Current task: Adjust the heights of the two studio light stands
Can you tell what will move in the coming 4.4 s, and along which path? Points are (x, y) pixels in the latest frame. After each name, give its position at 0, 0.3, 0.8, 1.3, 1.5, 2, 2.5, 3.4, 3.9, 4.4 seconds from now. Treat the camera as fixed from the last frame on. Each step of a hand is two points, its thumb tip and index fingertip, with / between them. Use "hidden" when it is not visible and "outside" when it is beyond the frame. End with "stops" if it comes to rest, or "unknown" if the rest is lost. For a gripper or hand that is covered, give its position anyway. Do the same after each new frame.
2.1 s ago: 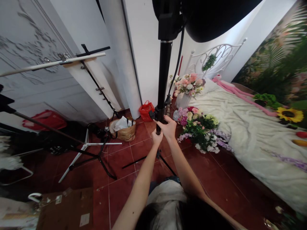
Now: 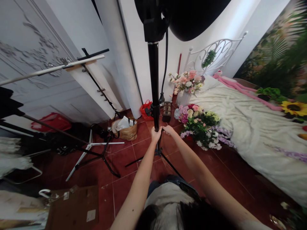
black light stand with dome lamp: (156, 105) (156, 105) (156, 105) (156, 106) (156, 107) (156, 107) (156, 111) (158, 115) (199, 174) outside
left hand: (162, 127)/(159, 130) (162, 127)/(160, 129) (162, 128)/(160, 130) (162, 127)/(160, 129) (162, 128)/(160, 130) (162, 128)/(161, 130) (163, 129)/(161, 130) (164, 130)/(162, 130) (188, 171)/(188, 172) unknown

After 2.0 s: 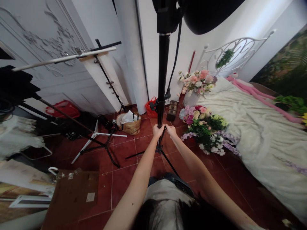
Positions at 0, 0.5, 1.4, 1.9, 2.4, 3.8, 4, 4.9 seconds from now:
black light stand with dome lamp: (161, 102) (160, 105) (161, 110) (195, 171) outside stops
left hand: (165, 125)/(163, 126) (165, 126)/(164, 127) (167, 126)/(164, 127) (185, 168)/(185, 170) unknown
right hand: (165, 123)/(167, 129) (165, 123)/(165, 127) (203, 212)/(200, 214) outside unknown

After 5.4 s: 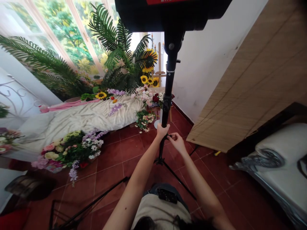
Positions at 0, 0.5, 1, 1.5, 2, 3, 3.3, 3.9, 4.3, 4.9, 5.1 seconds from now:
black light stand with ZHEYU LED light: (167, 102) (167, 100) (166, 103) (165, 111) (165, 112) (164, 114) stops
right hand: (168, 136)/(171, 136) (157, 105)/(164, 100) (159, 109)/(162, 106) (158, 122)/(162, 118) (158, 124)/(162, 121) (170, 135)/(171, 133) (171, 135)/(169, 136) (170, 135)/(169, 140) (171, 132)/(170, 141) (171, 133)/(171, 143) (170, 135)/(172, 142)

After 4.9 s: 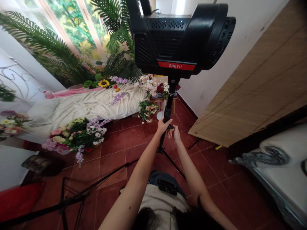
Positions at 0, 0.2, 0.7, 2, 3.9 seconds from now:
black light stand with ZHEYU LED light: (169, 104) (169, 105) (169, 106) (113, 180) hidden
left hand: (172, 120)/(169, 122) (172, 120)/(170, 121) (172, 120)/(169, 121) outside outside
right hand: (174, 124)/(173, 134) (173, 126)/(174, 133) (172, 127)/(174, 130) (116, 142)/(117, 140) unknown

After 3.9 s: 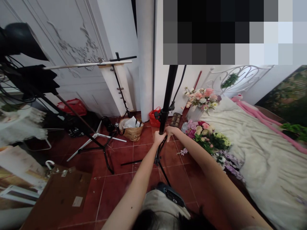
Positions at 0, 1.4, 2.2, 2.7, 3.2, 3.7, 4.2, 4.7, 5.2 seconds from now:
black light stand with dome lamp: (165, 112) (166, 110) (167, 110) (166, 111) (166, 111) (166, 110) (167, 106) (165, 110) (165, 110)

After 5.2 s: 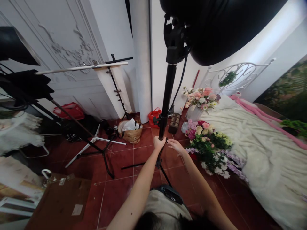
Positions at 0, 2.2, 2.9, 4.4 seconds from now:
black light stand with dome lamp: (164, 115) (164, 119) (163, 121) (163, 121)
right hand: (167, 141)/(166, 140) (158, 124)/(159, 125) (171, 146)/(168, 140) (167, 139)/(168, 138)

